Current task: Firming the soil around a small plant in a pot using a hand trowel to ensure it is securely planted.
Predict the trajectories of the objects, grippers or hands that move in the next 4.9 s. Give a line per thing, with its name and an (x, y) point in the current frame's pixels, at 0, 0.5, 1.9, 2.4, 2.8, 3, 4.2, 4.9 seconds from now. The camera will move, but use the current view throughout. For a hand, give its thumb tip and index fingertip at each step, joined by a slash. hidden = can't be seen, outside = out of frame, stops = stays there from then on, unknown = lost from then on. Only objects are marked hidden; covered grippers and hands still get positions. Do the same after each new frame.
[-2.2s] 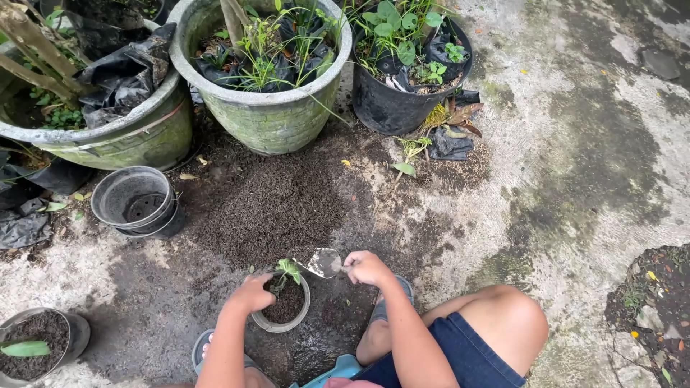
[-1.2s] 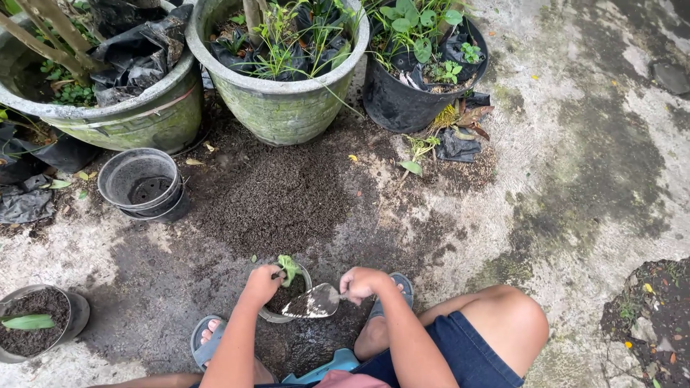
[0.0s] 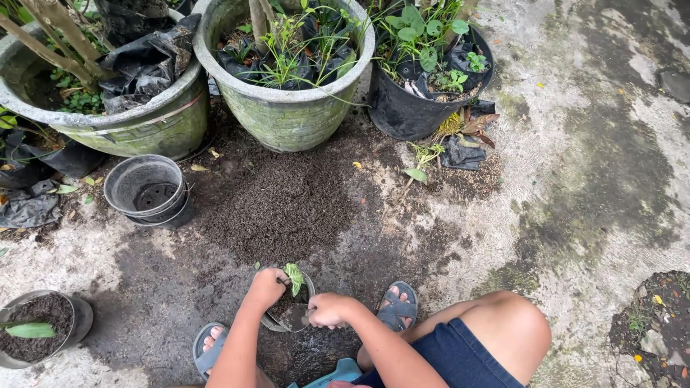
left hand: (279, 287)/(290, 285) (276, 283)/(287, 279) (283, 291)/(285, 283) (282, 288)/(290, 284) (280, 286)/(291, 284) (280, 286)/(291, 289) (247, 309)/(256, 295) (270, 313)/(272, 309)
right hand: (318, 323)/(312, 320) (316, 320)/(312, 322) (311, 315)/(308, 316) (309, 313)/(309, 314) (305, 316)/(302, 305) (301, 324)/(298, 312) (314, 334)/(313, 318) (312, 323)/(311, 310)

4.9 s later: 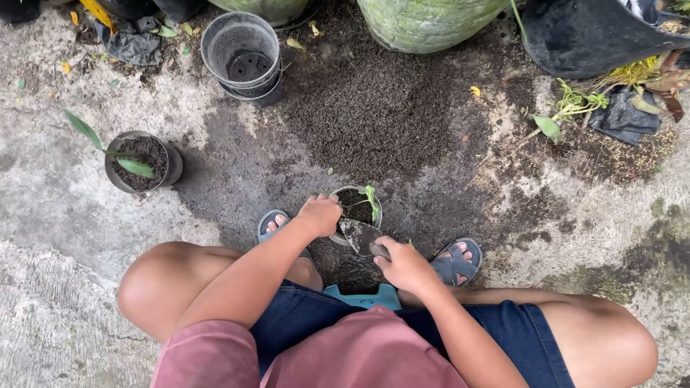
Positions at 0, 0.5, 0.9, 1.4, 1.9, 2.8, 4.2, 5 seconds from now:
metal hand trowel: (363, 237) (353, 234) (350, 235) (364, 239) (367, 240) (376, 230) (383, 233) (374, 230)
small plant with variegated leaves: (370, 202) (370, 202) (370, 202) (370, 202) (370, 202) (370, 202) (366, 207) (355, 195)
left hand: (332, 222)/(334, 218) (331, 215)/(337, 210) (334, 215)/(343, 205) (335, 224)/(338, 221) (330, 225)/(336, 220) (331, 220)/(333, 217) (357, 217)/(357, 189) (345, 207)/(343, 207)
right hand: (377, 258)/(377, 242) (366, 258)/(367, 244) (358, 259)/(364, 243) (379, 260)/(380, 243) (383, 263)/(380, 248) (388, 252)/(390, 236) (391, 257)/(391, 239) (385, 257)/(385, 239)

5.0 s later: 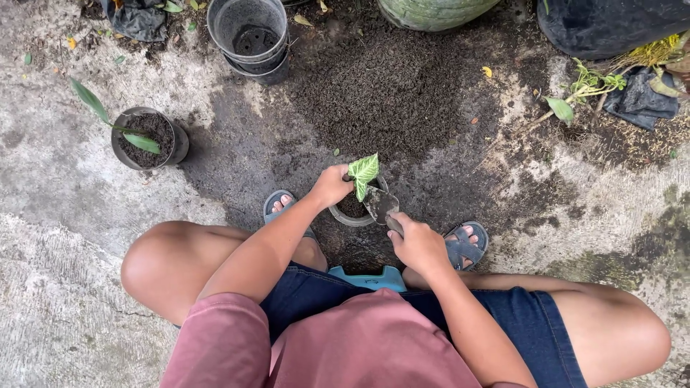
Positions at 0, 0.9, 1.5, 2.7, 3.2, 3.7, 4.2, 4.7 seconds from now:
metal hand trowel: (383, 206) (363, 215) (366, 216) (347, 215) (346, 211) (354, 217) (374, 212) (376, 206)
right hand: (394, 233)/(394, 215) (382, 236)/(381, 220) (379, 235)/(379, 220) (364, 232)/(366, 225) (359, 236)/(363, 227) (368, 238)/(366, 223) (394, 224)/(390, 210) (391, 217)/(389, 204)

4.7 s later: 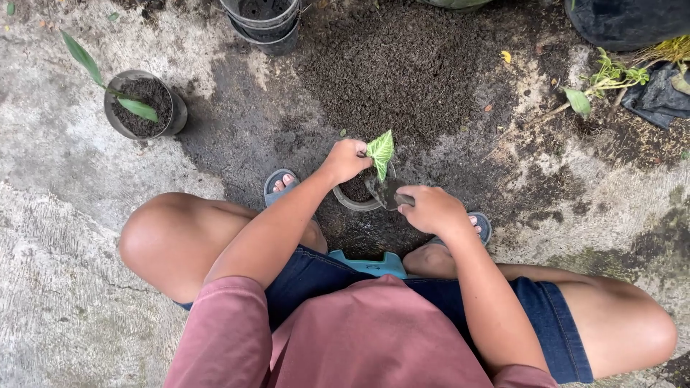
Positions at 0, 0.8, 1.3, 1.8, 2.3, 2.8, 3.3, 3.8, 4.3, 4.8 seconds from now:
metal hand trowel: (387, 192) (388, 192) (384, 191) (387, 189) (386, 182) (385, 187) (383, 190) (386, 189) (375, 200) (368, 201)
right hand: (403, 204)/(400, 191) (397, 197)/(398, 186) (392, 193)/(395, 183) (398, 195)/(400, 182) (394, 191)/(396, 180) (399, 199)/(400, 187) (395, 203)/(395, 190) (400, 203)/(400, 189) (393, 209)/(392, 197) (386, 210)/(386, 199)

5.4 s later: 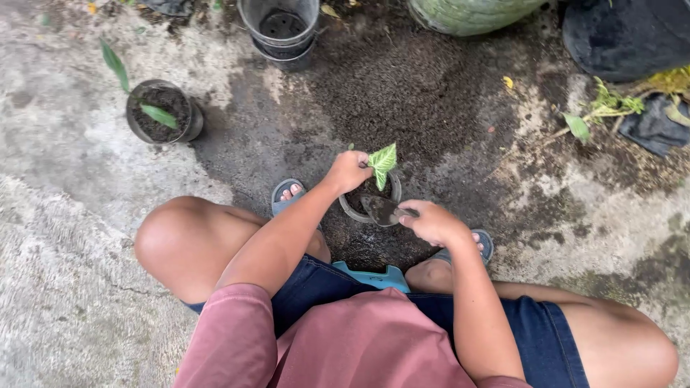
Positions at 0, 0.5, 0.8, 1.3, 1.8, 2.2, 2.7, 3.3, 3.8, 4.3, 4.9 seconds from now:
metal hand trowel: (382, 210) (388, 204) (389, 202) (383, 207) (373, 207) (405, 203) (415, 193) (394, 174) (391, 177) stops
small plant with variegated leaves: (382, 164) (379, 162) (379, 163) (380, 164) (381, 165) (382, 174) (382, 206) (383, 218) stops
left hand: (370, 171)/(367, 169) (368, 172)/(365, 170) (369, 174)/(364, 172) (369, 173)/(364, 171) (371, 176)/(365, 173) (371, 183)/(369, 179) (365, 206)/(372, 204) (370, 224)/(372, 220) stops
right hand: (405, 215)/(404, 208) (410, 211)/(408, 202) (407, 212)/(405, 200) (398, 223)/(398, 212) (386, 221)/(389, 213) (434, 216)/(431, 208) (443, 209)/(439, 197) (416, 202)/(401, 189) (415, 203)/(394, 198) (420, 203)/(394, 199) (414, 207)/(393, 203)

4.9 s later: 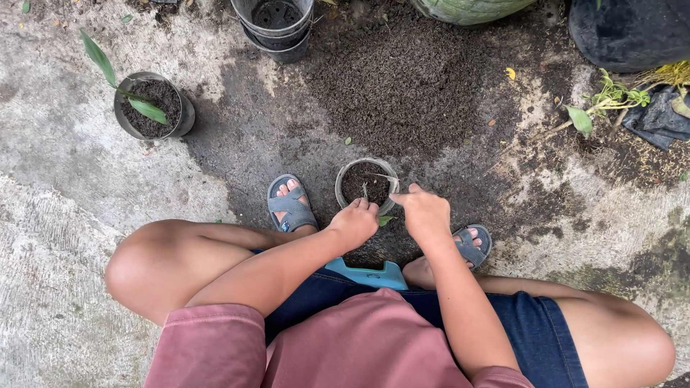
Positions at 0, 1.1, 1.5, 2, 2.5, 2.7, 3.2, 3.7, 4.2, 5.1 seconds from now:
metal hand trowel: (387, 178) (386, 179) (385, 176) (382, 180) (391, 178) (404, 163) (415, 147) (414, 174) (395, 160) (417, 152)
small plant with variegated leaves: (381, 218) (381, 218) (380, 219) (381, 216) (381, 218) (382, 208) (391, 193) stops
left hand: (369, 223)/(370, 217) (368, 222)/(370, 217) (369, 223)/(370, 217) (371, 225)/(372, 219) (369, 217)/(380, 211) (366, 206)/(382, 200) (371, 178)/(378, 172) (376, 148)/(372, 145) (372, 125)/(369, 128) (342, 169)/(344, 163)
right hand: (413, 207)/(391, 203) (410, 214)/(391, 205) (408, 209)/(390, 201) (407, 209)/(390, 205) (430, 213)/(400, 199) (443, 207)/(420, 187) (426, 186)/(432, 164) (430, 201)/(435, 192) (401, 178)/(407, 175) (431, 190)/(438, 177)

